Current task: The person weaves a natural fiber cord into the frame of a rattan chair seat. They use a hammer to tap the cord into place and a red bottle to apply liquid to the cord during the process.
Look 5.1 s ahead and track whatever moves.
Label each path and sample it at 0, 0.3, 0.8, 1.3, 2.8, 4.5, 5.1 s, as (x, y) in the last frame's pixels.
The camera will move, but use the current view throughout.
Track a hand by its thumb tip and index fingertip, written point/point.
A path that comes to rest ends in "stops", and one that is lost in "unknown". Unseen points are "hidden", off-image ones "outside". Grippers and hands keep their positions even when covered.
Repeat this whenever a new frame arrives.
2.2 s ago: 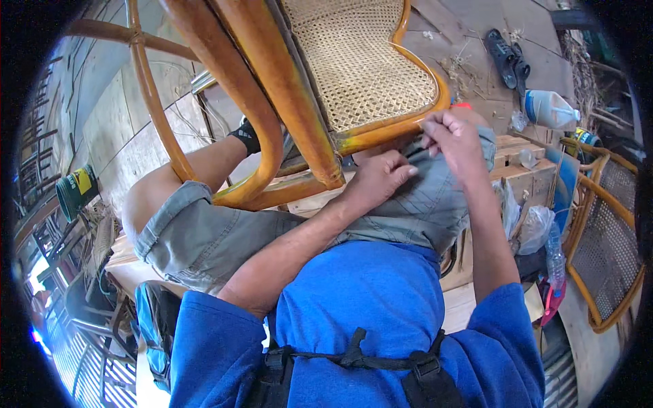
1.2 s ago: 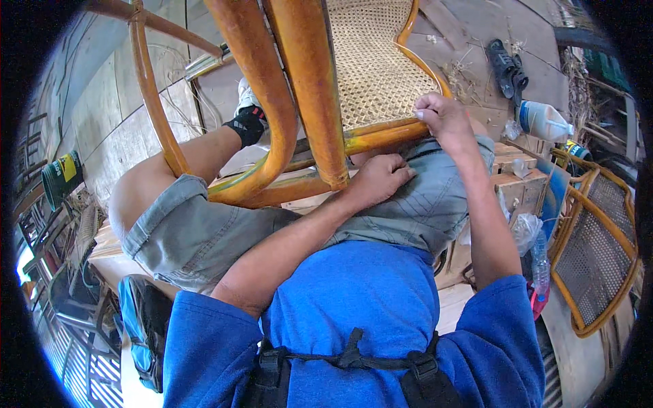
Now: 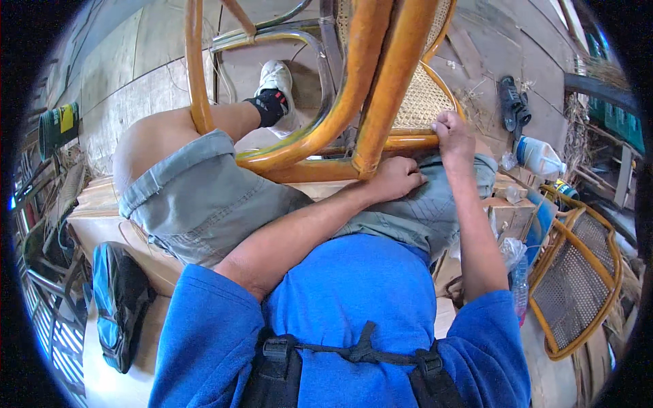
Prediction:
hammer with black grip: hidden hidden hidden hidden (475, 206) (461, 188) (460, 185)
right hand: (434, 123)/(438, 121) (436, 125)/(436, 123) (440, 127)/(437, 124) (438, 127)/(436, 127) (467, 204)/(465, 203) (458, 177)/(462, 180) (457, 172)/(460, 176)

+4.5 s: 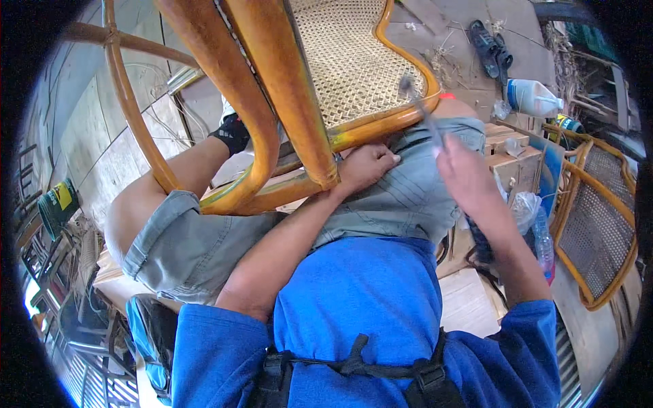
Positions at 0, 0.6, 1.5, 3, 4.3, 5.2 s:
left hand: (398, 161)/(388, 167) (400, 161)/(389, 168) (383, 117)/(436, 156) (431, 169)/(430, 171) (410, 157)/(405, 174) (410, 157)/(406, 173)
right hand: (440, 150)/(446, 151) (436, 146)/(442, 148) (460, 235)/(461, 229) (439, 182)/(440, 178) (418, 106)/(417, 103) (415, 109)/(414, 105)

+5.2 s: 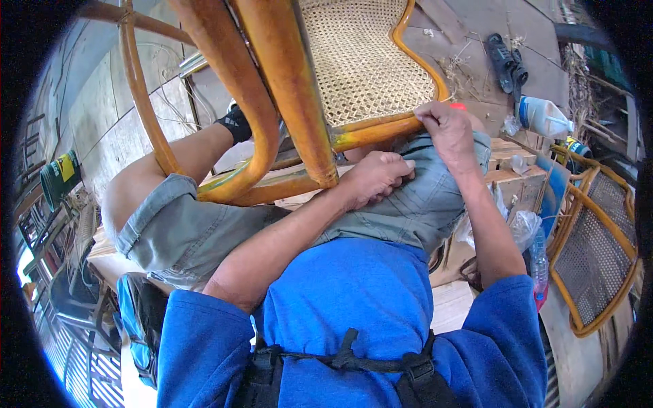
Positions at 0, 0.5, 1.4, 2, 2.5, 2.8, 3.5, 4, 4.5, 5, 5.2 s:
hammer with black grip: hidden hidden hidden hidden hidden hidden hidden hidden hidden (482, 239) (469, 192)
right hand: (423, 116)/(422, 112) (419, 98)/(420, 96) (418, 109)/(420, 105) (418, 101)/(417, 100) (422, 107)/(418, 102) (422, 105)/(418, 101) (426, 106)/(422, 103) (414, 108)/(418, 109) (457, 225)/(461, 226) (492, 210)/(493, 198) (460, 193)/(457, 189)

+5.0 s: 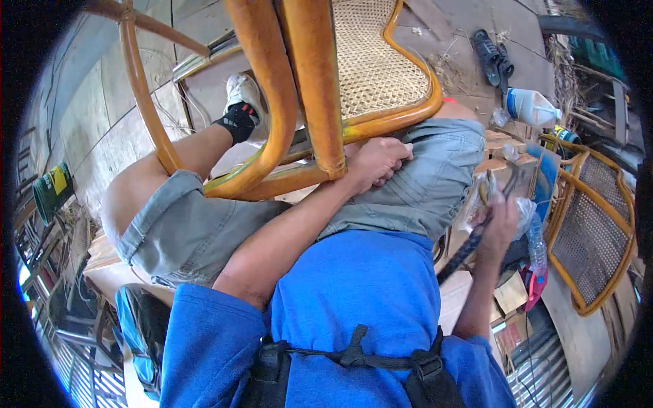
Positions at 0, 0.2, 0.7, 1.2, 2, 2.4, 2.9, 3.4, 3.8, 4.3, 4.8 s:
hammer with black grip: (484, 226) (470, 180) (464, 154) (462, 150) (489, 171) (464, 196) (455, 158) (454, 167) (455, 162) (464, 151) (461, 162)
left hand: (411, 149)/(407, 161) (414, 148)/(410, 160) (413, 149)/(409, 162) (413, 151)/(408, 163) (437, 94)/(427, 92) (427, 96)/(421, 91) (430, 105)/(427, 99) (437, 108)/(429, 104) (438, 109)/(430, 101) (433, 106)/(431, 105) (452, 41)/(444, 52)
right hand: (491, 197)/(491, 186) (463, 181)/(459, 178) (452, 132)/(454, 150) (450, 136)/(453, 147) (480, 155)/(477, 147) (459, 199)/(456, 181) (454, 156)/(449, 153) (450, 160)/(444, 156) (455, 160)/(450, 158) (458, 155)/(455, 153) (459, 158)/(457, 165)

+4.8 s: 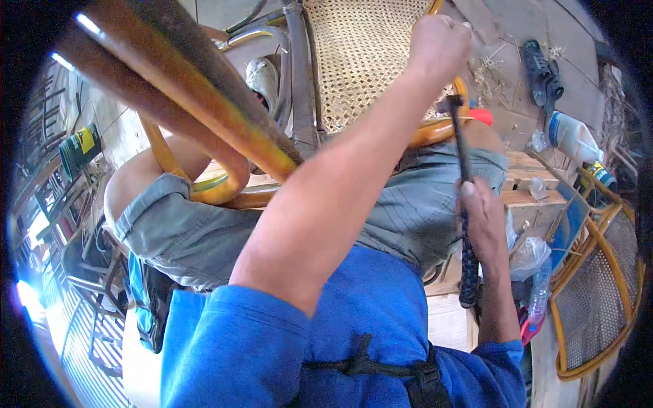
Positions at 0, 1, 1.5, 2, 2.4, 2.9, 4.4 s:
hammer with black grip: (467, 194) (447, 206) (448, 192) (466, 254) hidden hidden hidden
left hand: (481, 46)/(470, 58) (410, 137)/(407, 143) (411, 136)/(404, 146) (403, 181)/(412, 176) (405, 195)/(417, 186) (406, 215)/(426, 196) (417, 244)/(424, 234)
right hand: (465, 189)/(463, 195) (441, 203)/(442, 204) (442, 196)/(442, 200) (458, 253)/(460, 250) (429, 269)/(437, 264) (451, 269)/(455, 261) (435, 241)/(434, 242)

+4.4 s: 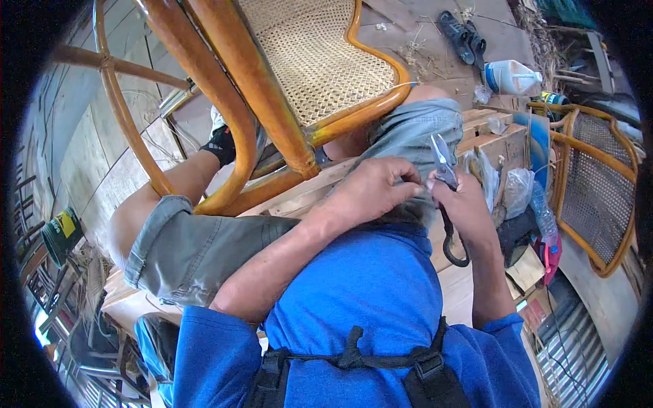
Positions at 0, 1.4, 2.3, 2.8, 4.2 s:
black-handled metal scissors: (449, 194) (422, 184) (444, 207) (443, 239) (443, 239)
left hand: (416, 187)/(418, 180) (410, 163)/(409, 160) (414, 166)/(411, 164) (406, 183)/(410, 171) (377, 150)/(373, 153)
right hand: (430, 182)/(429, 188) (411, 180)/(418, 189) (439, 175)/(436, 196) (450, 202)/(451, 185) (392, 96)/(391, 93)

